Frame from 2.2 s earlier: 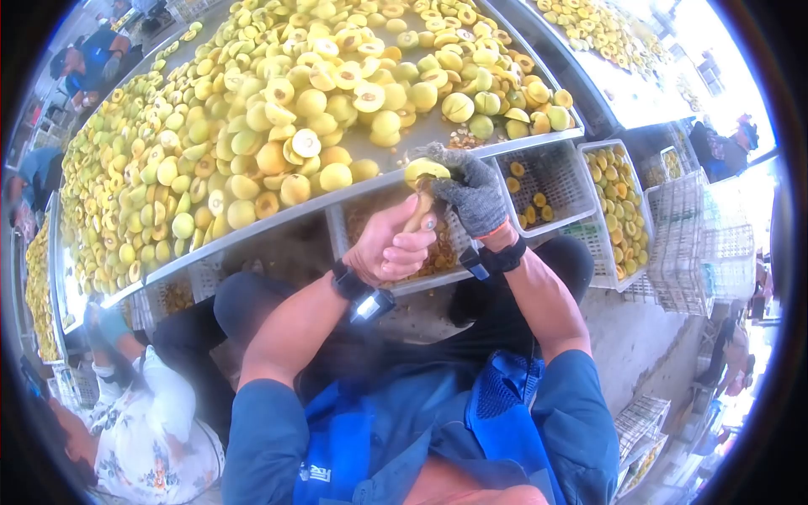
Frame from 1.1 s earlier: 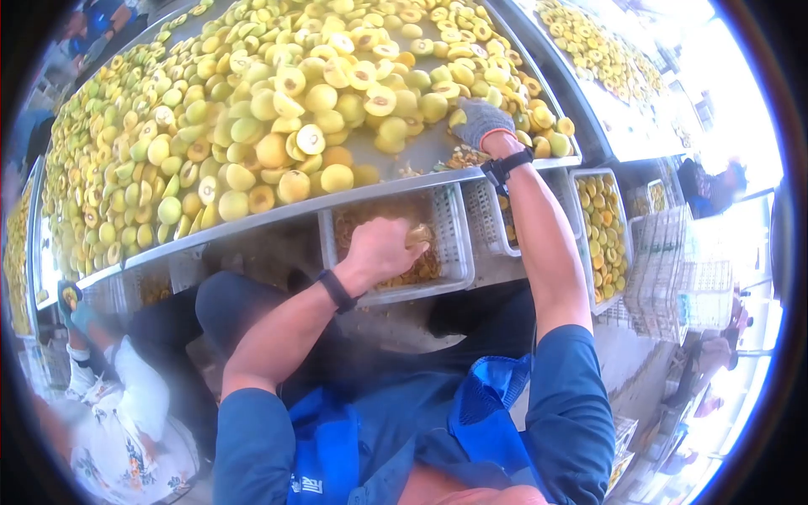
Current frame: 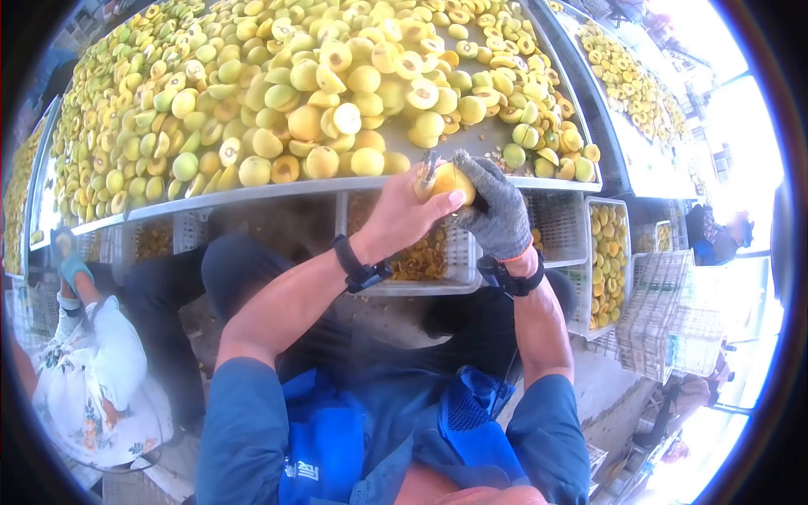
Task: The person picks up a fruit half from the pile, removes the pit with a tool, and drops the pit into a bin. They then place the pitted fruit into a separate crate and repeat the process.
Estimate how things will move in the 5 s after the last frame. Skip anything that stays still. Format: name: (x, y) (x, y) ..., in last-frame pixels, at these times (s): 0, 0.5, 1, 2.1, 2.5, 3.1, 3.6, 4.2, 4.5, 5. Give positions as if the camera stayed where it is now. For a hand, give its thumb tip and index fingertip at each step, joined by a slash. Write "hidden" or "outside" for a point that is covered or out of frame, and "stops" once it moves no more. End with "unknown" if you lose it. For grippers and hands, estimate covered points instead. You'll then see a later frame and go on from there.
wooden-handled pitting tool: (425, 172) (400, 142) (425, 131) (468, 187) (468, 192) (471, 202) (469, 210) (464, 216) (464, 221) (432, 242)
yellow peach half: (460, 186) (478, 166) (485, 167) (486, 168) (484, 170) (481, 177) (483, 180) (480, 185) (482, 190) (531, 203)
yellow peach half: (438, 184) (432, 174) (429, 155) (421, 152) stops
left hand: (461, 194)/(458, 169) (423, 147)/(440, 169) (441, 148)/(432, 147) (472, 198)/(466, 218) (474, 204)/(467, 226) (478, 206)/(474, 229) (473, 206)/(473, 231) (466, 211)/(465, 238) (459, 213)/(461, 243) (433, 253)/(410, 246)
right hand: (452, 207)/(458, 156) (466, 182)/(483, 138) (498, 175)/(486, 146) (485, 182)/(501, 156) (485, 182)/(495, 151) (481, 187)/(484, 157) (480, 190)/(486, 158) (476, 198)/(479, 166) (480, 206)/(476, 174) (533, 205)/(533, 186)

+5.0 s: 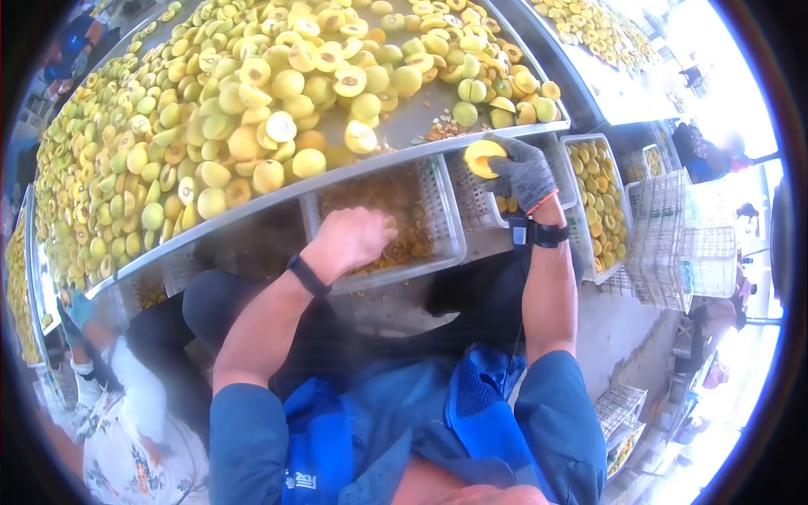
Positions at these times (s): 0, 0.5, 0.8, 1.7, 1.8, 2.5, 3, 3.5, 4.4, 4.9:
wooden-handled pitting tool: (391, 225) (393, 218) (367, 214) (403, 175) (404, 175) (406, 196) (410, 196) (410, 204) (417, 206) (422, 219)
yellow peach half: (361, 138) (361, 138) (358, 147) (421, 150) (421, 154) (421, 179) (423, 175) (425, 176) (432, 171) (439, 185)
left hand: (394, 236)/(371, 234) (389, 235)/(371, 228) (369, 231)/(350, 224) (401, 187)/(399, 211) (406, 184)/(402, 210) (408, 205)/(392, 223) (412, 202)/(415, 229) (405, 194)/(416, 223) (414, 192)/(427, 226) (421, 204)/(425, 240)
right hand: (489, 159)/(486, 140) (384, 137)/(366, 113) (369, 142)/(358, 131) (415, 157)/(430, 117) (416, 162)/(435, 116) (422, 196)/(413, 157) (427, 186)/(425, 149) (424, 191)/(426, 145) (432, 185)/(429, 147) (439, 195)/(429, 167)

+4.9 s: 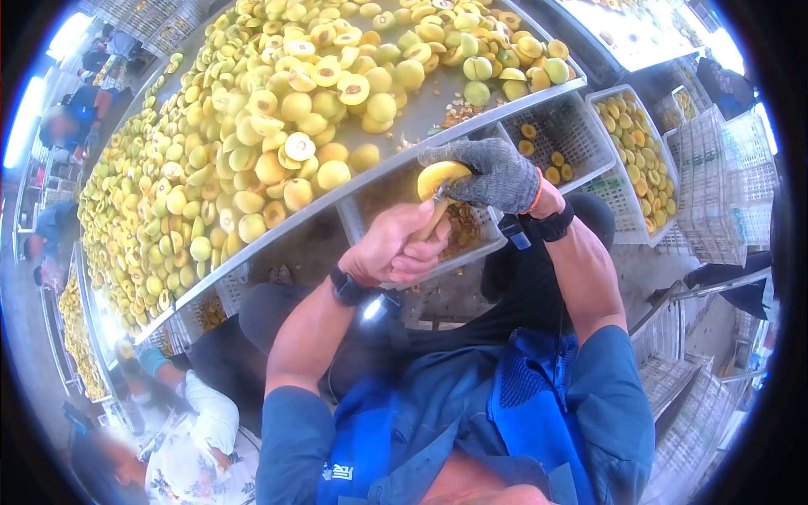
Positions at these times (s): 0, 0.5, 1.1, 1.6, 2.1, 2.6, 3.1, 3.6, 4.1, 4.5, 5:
wooden-handled pitting tool: (433, 215) (421, 187) (425, 186) (418, 185) (415, 205) (397, 187) (363, 162) (331, 154) (355, 159) (400, 161) (406, 171)
yellow peach half: (442, 178) (435, 168) (435, 163) (453, 154) (542, 169) hidden hidden hidden hidden hidden hidden
green peach half: (472, 69) (472, 69) (472, 69) (472, 69) (472, 69) (466, 68) (391, 164) (361, 157) (404, 157) (432, 143) (421, 146)
green peach half: (484, 68) (484, 68) (484, 68) (484, 68) (484, 68) (472, 63) (404, 161) (406, 124) hidden hidden hidden
left hand: (429, 201)/(440, 235) (432, 196)/(419, 208) (434, 190)/(426, 217) (424, 198)/(408, 215) (421, 214)/(398, 221) (409, 198)/(394, 196) (391, 165)/(389, 166) (330, 151)/(364, 153) (379, 162)/(384, 154) (402, 179)/(398, 189) (412, 183)/(401, 184)
right hand: (447, 188)/(431, 162) (435, 180)/(426, 154) (436, 175)/(426, 151) (459, 147)/(454, 143) (531, 107)/(543, 87) (463, 77)/(472, 55) (405, 183)/(389, 144) (415, 125)/(405, 91) (401, 170)/(396, 133) (425, 149)/(428, 127) (420, 156)/(426, 123)

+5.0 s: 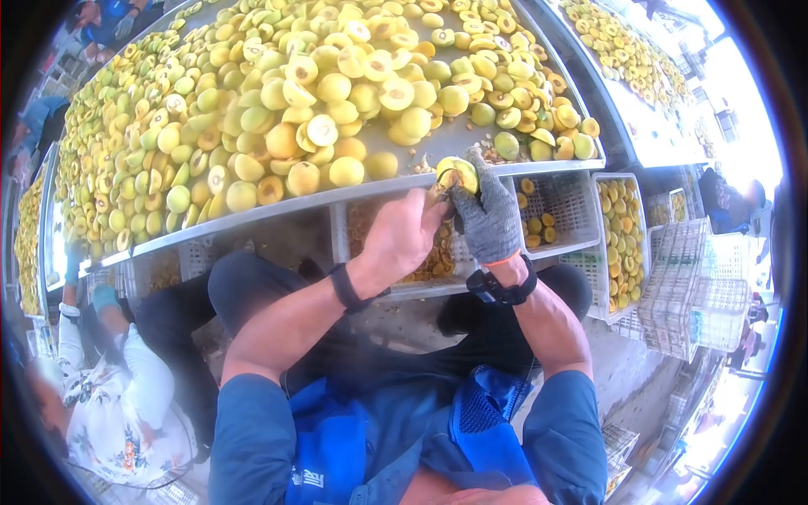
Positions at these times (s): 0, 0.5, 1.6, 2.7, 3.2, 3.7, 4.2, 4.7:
wooden-handled pitting tool: (437, 194) (439, 194) (450, 216) (444, 238) (414, 227) (427, 224) (436, 211) (426, 213)
green peach half: (456, 175) (455, 178) (459, 193) (469, 209) (479, 222) hidden hidden hidden
green-skinned peach half: (505, 145) (505, 145) (505, 145) (505, 145) (505, 145) (507, 142) (492, 152) (465, 170)
left hand: (440, 209)/(427, 206) (442, 212)/(428, 213) (457, 225)/(437, 244) (441, 238)/(432, 265) (414, 241)/(392, 235) (426, 239)/(404, 231) (434, 223)/(425, 246) (426, 222)/(403, 224)
right hand: (457, 186)/(471, 156) (458, 190)/(471, 151) (471, 202)/(461, 165) (470, 222)/(459, 195) (476, 231)/(475, 212) (508, 140)/(516, 138) (496, 164)/(491, 126) (465, 183)/(469, 142)

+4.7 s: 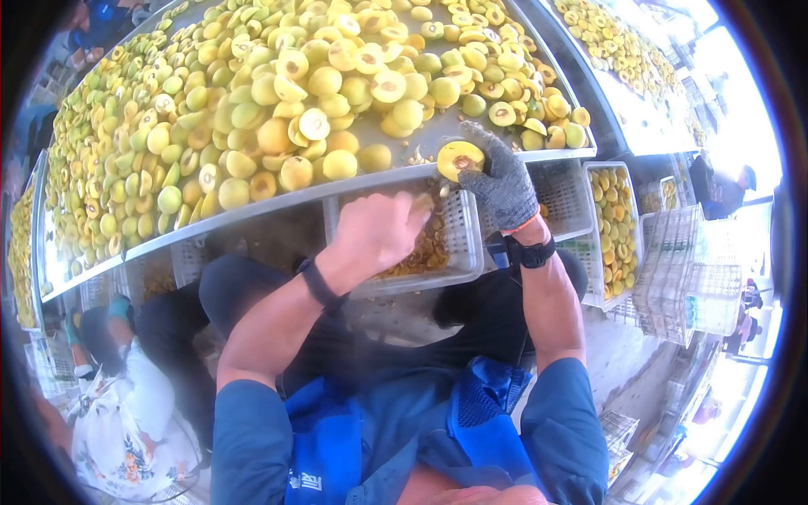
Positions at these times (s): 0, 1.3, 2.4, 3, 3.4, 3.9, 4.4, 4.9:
wooden-handled pitting tool: (423, 203) (435, 191) (444, 201) (451, 211) (446, 196) (447, 202) (447, 206) (445, 225)
green-skinned peach half: (460, 160) (454, 173) (467, 182) (470, 193) (466, 181) (464, 183) (462, 186) (464, 190)
left hand: (423, 213)/(400, 216) (441, 204)/(420, 217) (449, 208)/(435, 233) (456, 219)/(440, 243) (443, 197)/(445, 231) (452, 207)/(443, 236) (454, 210)/(448, 241) (448, 211)/(446, 246)
right hand: (461, 173)/(463, 132) (451, 184)/(455, 149) (464, 189)/(458, 154) (463, 198)/(456, 174) (464, 189)/(464, 156) (465, 190)/(462, 155) (460, 190)/(459, 158) (462, 200)/(455, 176)

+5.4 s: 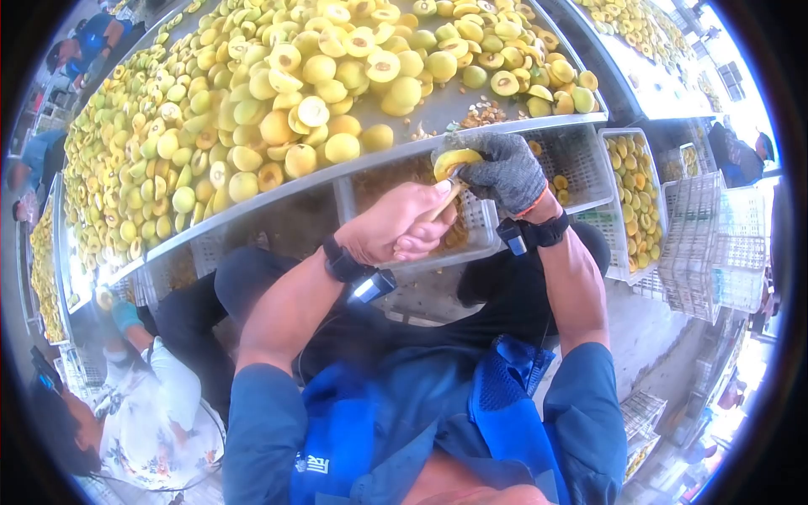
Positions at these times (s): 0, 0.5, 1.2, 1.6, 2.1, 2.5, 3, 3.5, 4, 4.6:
wooden-handled pitting tool: (443, 199) (436, 207) (406, 197) (415, 200) (417, 194) (419, 177) (404, 143) (430, 163) (430, 166) (446, 175)
green-skinned peach half: (456, 163) (464, 158) (481, 159) hidden hidden hidden hidden hidden hidden hidden
yellow-green peach half: (504, 83) (504, 83) (504, 83) (504, 83) (501, 81) (468, 103) (436, 154) (448, 144) (439, 148) (453, 157)
left hand: (444, 183)/(446, 221) (439, 200)/(432, 233) (406, 207)/(389, 208) (412, 214)/(395, 212) (415, 207)/(395, 204) (420, 192)/(401, 190) (413, 152)/(425, 166) (431, 175)/(432, 194) (432, 175)/(427, 199) (449, 183)/(443, 212)
right hand: (461, 169)/(449, 145) (471, 169)/(458, 139) (486, 165)/(480, 141) (551, 137)/(558, 119) (489, 91)/(498, 75) (468, 112)/(471, 81) (433, 171)/(434, 128) (445, 152)/(449, 117) (443, 164)/(446, 117) (459, 164)/(448, 128)

